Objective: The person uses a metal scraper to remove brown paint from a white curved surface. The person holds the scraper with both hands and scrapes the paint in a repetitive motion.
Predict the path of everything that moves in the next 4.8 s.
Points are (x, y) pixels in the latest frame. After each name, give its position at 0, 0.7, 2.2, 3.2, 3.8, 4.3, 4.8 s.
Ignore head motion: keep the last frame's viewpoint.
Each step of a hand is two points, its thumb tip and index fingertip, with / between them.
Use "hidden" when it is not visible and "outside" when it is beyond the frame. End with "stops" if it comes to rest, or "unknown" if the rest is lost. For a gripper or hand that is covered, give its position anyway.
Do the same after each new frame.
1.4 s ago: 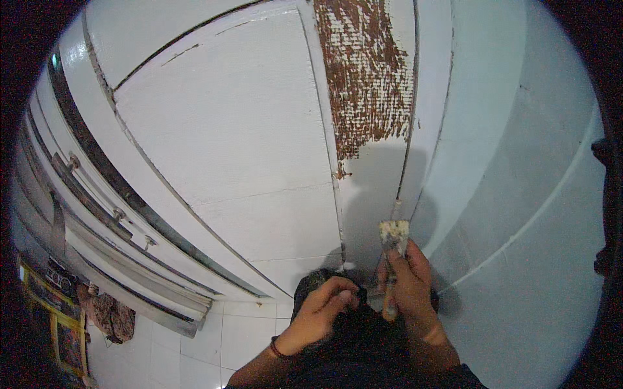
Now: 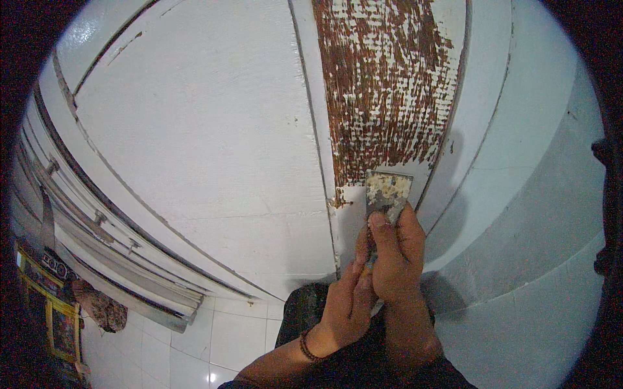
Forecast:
paint-flecked metal scraper with wooden handle: (382, 222) (382, 233) (381, 230) (381, 225) (382, 223) (380, 214) (381, 313)
left hand: (366, 278)/(360, 238) (369, 277)/(361, 243) (371, 275)/(359, 238) (367, 277)/(352, 234) (365, 276)/(352, 234) (370, 267)/(359, 226) (357, 254)/(348, 205)
right hand: (374, 214)/(369, 215) (373, 218)/(367, 219) (373, 217)/(367, 215) (374, 218)/(368, 212) (371, 216)/(366, 212) (374, 201)/(370, 200) (377, 302)/(380, 294)

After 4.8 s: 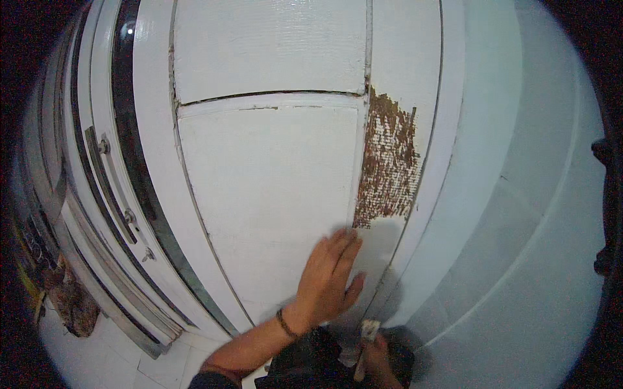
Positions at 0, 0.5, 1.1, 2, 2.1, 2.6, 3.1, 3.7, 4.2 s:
paint-flecked metal scraper with wooden handle: (366, 346) (346, 376) (357, 361) (352, 331) (350, 336) (361, 315) (363, 276) (367, 273) (367, 273)
left hand: (358, 275)/(357, 240) (354, 273)/(371, 243) (305, 361)/(295, 363) outside/(358, 374) outside/(368, 388) (357, 382)/(364, 356) (351, 303)/(348, 297) (354, 307)/(355, 298) (357, 310)/(357, 300)
right hand: (363, 336)/(364, 331) (339, 380)/(342, 368) (354, 367)/(355, 355) (347, 336)/(362, 310) (343, 340)/(357, 316) (357, 317)/(366, 298) (362, 267)/(359, 261) (363, 260)/(361, 261) (362, 262)/(359, 260)

